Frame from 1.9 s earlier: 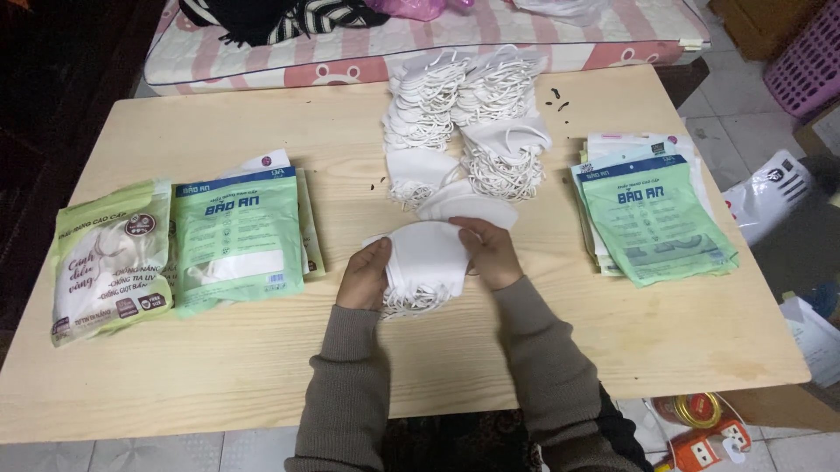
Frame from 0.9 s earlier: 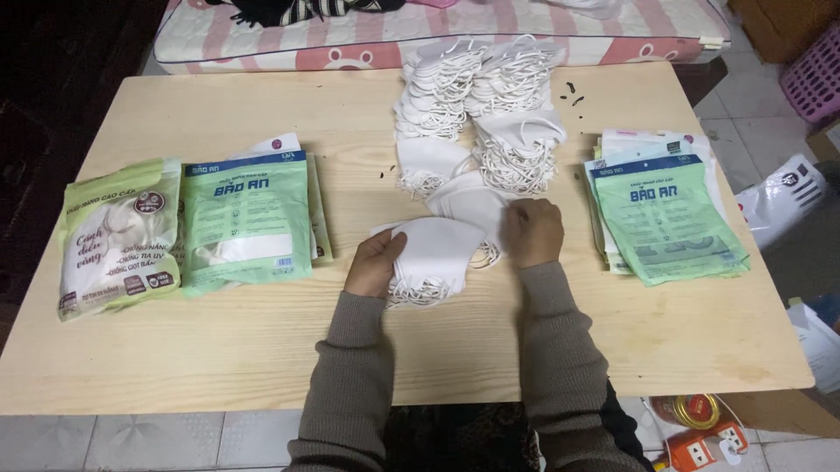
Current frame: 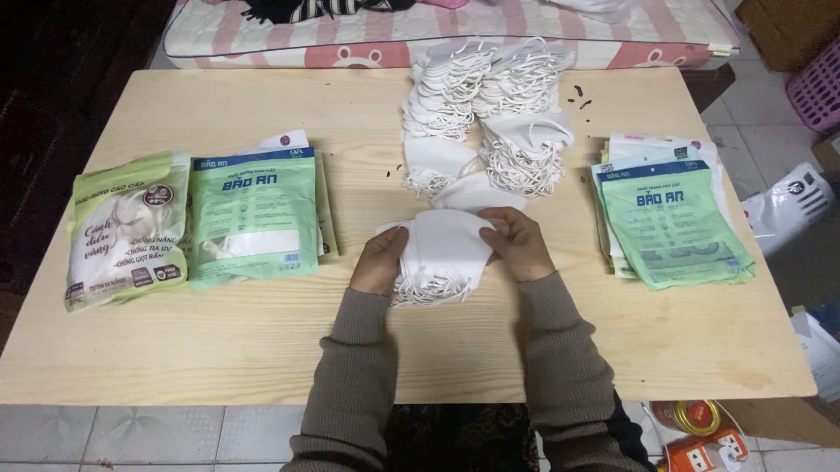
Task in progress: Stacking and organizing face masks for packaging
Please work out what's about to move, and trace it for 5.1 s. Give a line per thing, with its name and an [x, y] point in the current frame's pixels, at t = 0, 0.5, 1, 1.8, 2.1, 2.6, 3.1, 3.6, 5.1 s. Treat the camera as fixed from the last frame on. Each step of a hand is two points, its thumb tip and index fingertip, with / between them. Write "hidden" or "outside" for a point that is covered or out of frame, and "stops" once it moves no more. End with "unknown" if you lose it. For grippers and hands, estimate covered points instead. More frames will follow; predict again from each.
white face mask: hidden hidden hidden [486, 209] [513, 190] [433, 242] [435, 244] [436, 244] hidden
white face mask: hidden hidden hidden hidden hidden [482, 207] [482, 207] [514, 207] [426, 234]
left hand: [399, 233]/[414, 230] [402, 234]/[413, 229] [404, 234]/[414, 229] [393, 233]/[377, 202] [401, 239]/[412, 224] [399, 231]/[407, 230] [399, 230]/[405, 232] [400, 230]/[409, 234] [386, 227]/[392, 230]
right hand: [482, 231]/[483, 212] [481, 228]/[482, 217] [478, 231]/[475, 224] [504, 225]/[511, 212] [525, 205]/[527, 199] [439, 264]/[432, 249] [501, 230]/[528, 204] [546, 201]/[553, 200] [517, 216]/[519, 208]

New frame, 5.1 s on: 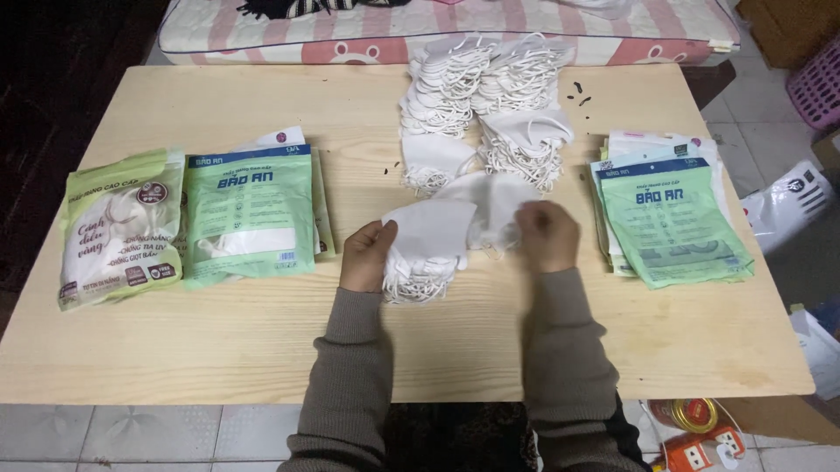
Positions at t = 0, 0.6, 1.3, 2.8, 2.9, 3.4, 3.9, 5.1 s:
white face mask: [501, 207] [438, 241] [432, 233] hidden hidden hidden hidden hidden
white face mask: hidden [487, 203] [485, 205] [432, 239] [435, 238] hidden hidden hidden
white face mask: hidden hidden hidden hidden [486, 198] [485, 207] [467, 217] [437, 232]
left hand: [389, 225]/[395, 228] [399, 227]/[411, 233] [400, 226]/[397, 217] [403, 228]/[415, 221] [397, 226]/[409, 218] [391, 227]/[402, 222] [393, 227]/[406, 220] [407, 236]/[413, 221]
right hand: [521, 215]/[522, 207] [458, 250]/[456, 247] [494, 225]/[493, 214] [444, 250]/[442, 243] [470, 232]/[466, 223] [491, 235]/[489, 232] [463, 245]/[460, 240] [476, 233]/[476, 228]

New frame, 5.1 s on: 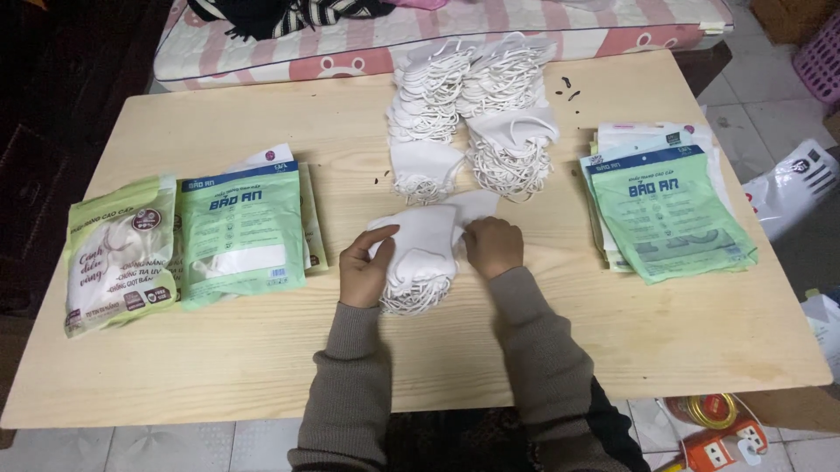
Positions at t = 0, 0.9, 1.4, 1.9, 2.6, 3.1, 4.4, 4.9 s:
stack of white face masks: [419, 261] [418, 276] [415, 265] [485, 207] [469, 214] stops
white face mask: [471, 210] [404, 232] [351, 230] [418, 246] [420, 249] [421, 248] hidden hidden
white face mask: hidden hidden hidden hidden [497, 195] [501, 192] [445, 264] [436, 257]
left hand: [394, 243]/[398, 228] [376, 232]/[380, 225] [318, 234]/[329, 216] [382, 230]/[391, 222] [390, 235]/[396, 225] [387, 232]/[396, 224] [401, 241]/[411, 234] [393, 237]/[404, 233]
right hand: [466, 235]/[468, 230] [436, 235]/[437, 227] [409, 263]/[439, 210] [499, 214]/[540, 161] [506, 213]/[528, 185] [519, 200]/[534, 200] [498, 206]/[537, 155] [524, 193]/[540, 186]

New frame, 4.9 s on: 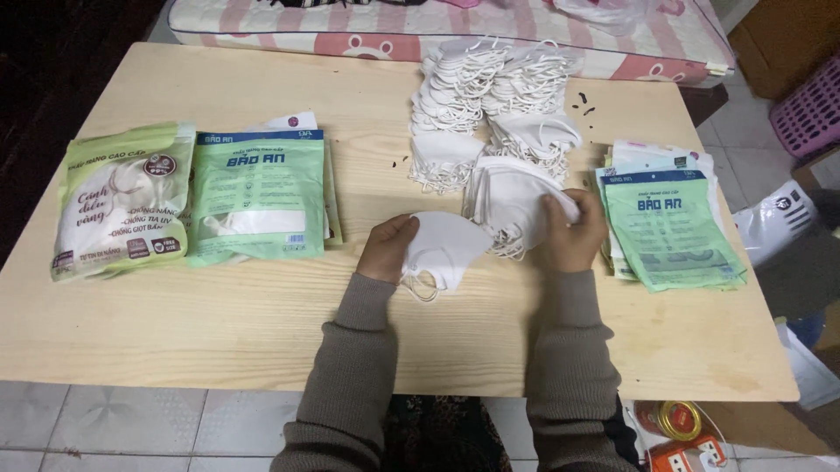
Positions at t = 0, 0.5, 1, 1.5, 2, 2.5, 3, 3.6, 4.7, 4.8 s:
white face mask: [532, 199] [461, 235] [455, 240] [447, 238] [445, 236] [442, 241] [445, 250] [442, 246] hidden hidden
white face mask: hidden hidden hidden hidden hidden [517, 198] [517, 198] [516, 196] [445, 246] [447, 244]
left hand: [410, 221]/[420, 219] [405, 217]/[415, 213] [401, 221]/[413, 216] [405, 216]/[418, 214] [400, 217]/[413, 211] [401, 216]/[412, 213] [407, 222]/[416, 219] [406, 221]/[418, 216] [415, 227]/[417, 199] [414, 227]/[424, 204]
right hand: [544, 195]/[561, 190] [487, 214]/[499, 210] [473, 216]/[484, 212] [464, 220]/[475, 214] [468, 220]/[478, 213] [460, 222]/[468, 217] [522, 210]/[551, 181] [548, 196]/[545, 188] [520, 200]/[544, 179] [521, 208]/[550, 180]

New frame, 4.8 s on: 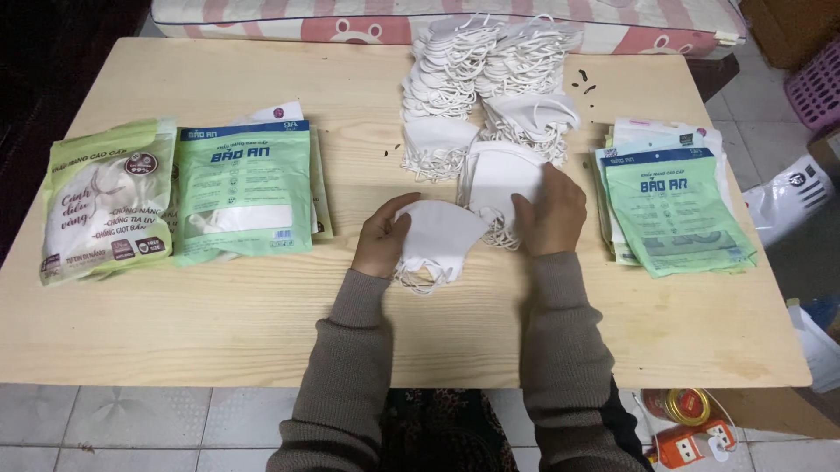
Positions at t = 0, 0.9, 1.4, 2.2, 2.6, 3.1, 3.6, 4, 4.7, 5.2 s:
small stack of white face masks: [437, 243] [428, 240] [424, 243] [421, 235] [419, 234] [431, 239] [435, 243] stops
white face mask: [507, 182] [525, 189] [438, 235] [465, 226] [476, 207] [435, 229] [440, 233] [436, 236] hidden hidden
white face mask: hidden hidden hidden hidden hidden [512, 180] [512, 180] [515, 187] [448, 234] [441, 236]
left hand: [407, 218]/[416, 194] [401, 217]/[389, 183] [393, 212]/[387, 186] [386, 208]/[375, 184] [387, 208]/[378, 184] [405, 217]/[385, 178] [419, 232]/[426, 211] [411, 231]/[426, 224] [416, 215]/[421, 216] [405, 218]/[409, 215]
right hand: [517, 195]/[546, 164] [564, 178]/[574, 177] [454, 208]/[462, 202] [502, 205]/[494, 182] [514, 195]/[509, 173] [482, 198]/[484, 183] [522, 201]/[545, 176] [538, 191]/[548, 182] [481, 208]/[485, 198] [519, 201]/[543, 172]

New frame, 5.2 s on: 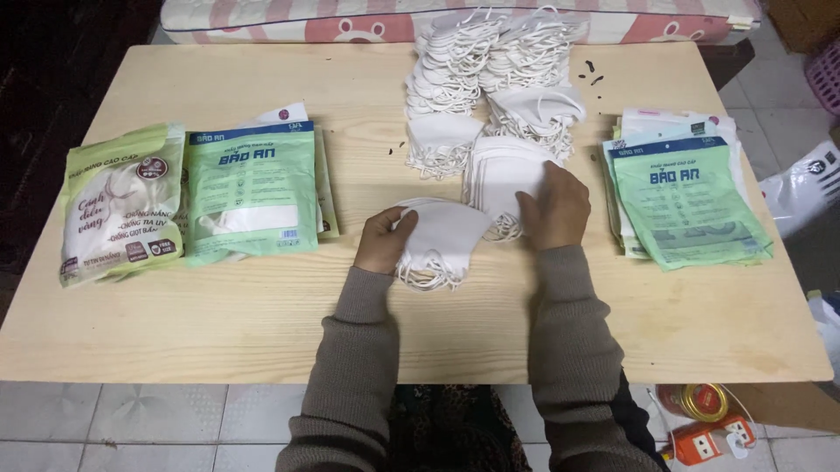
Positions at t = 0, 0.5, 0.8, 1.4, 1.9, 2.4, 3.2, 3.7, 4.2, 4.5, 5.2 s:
white face mask: [513, 180] [523, 179] [451, 231] [446, 232] [443, 226] hidden hidden hidden hidden hidden hidden
white face mask: hidden hidden [517, 174] [517, 174] [517, 176] [451, 228] [447, 230] [445, 229] [445, 230] [445, 228] hidden
white face mask: hidden hidden hidden hidden hidden [518, 176] [518, 176] [513, 179] [517, 178] [526, 186] [446, 231]
right hand: [525, 195]/[549, 164] [561, 172]/[571, 171] [477, 212]/[485, 197] [525, 185]/[549, 158] [546, 176]/[551, 178] [481, 206]/[487, 200] [525, 196]/[550, 165] [539, 184]/[538, 183] [538, 181]/[538, 182] [557, 169]/[568, 175] [467, 208]/[475, 203]

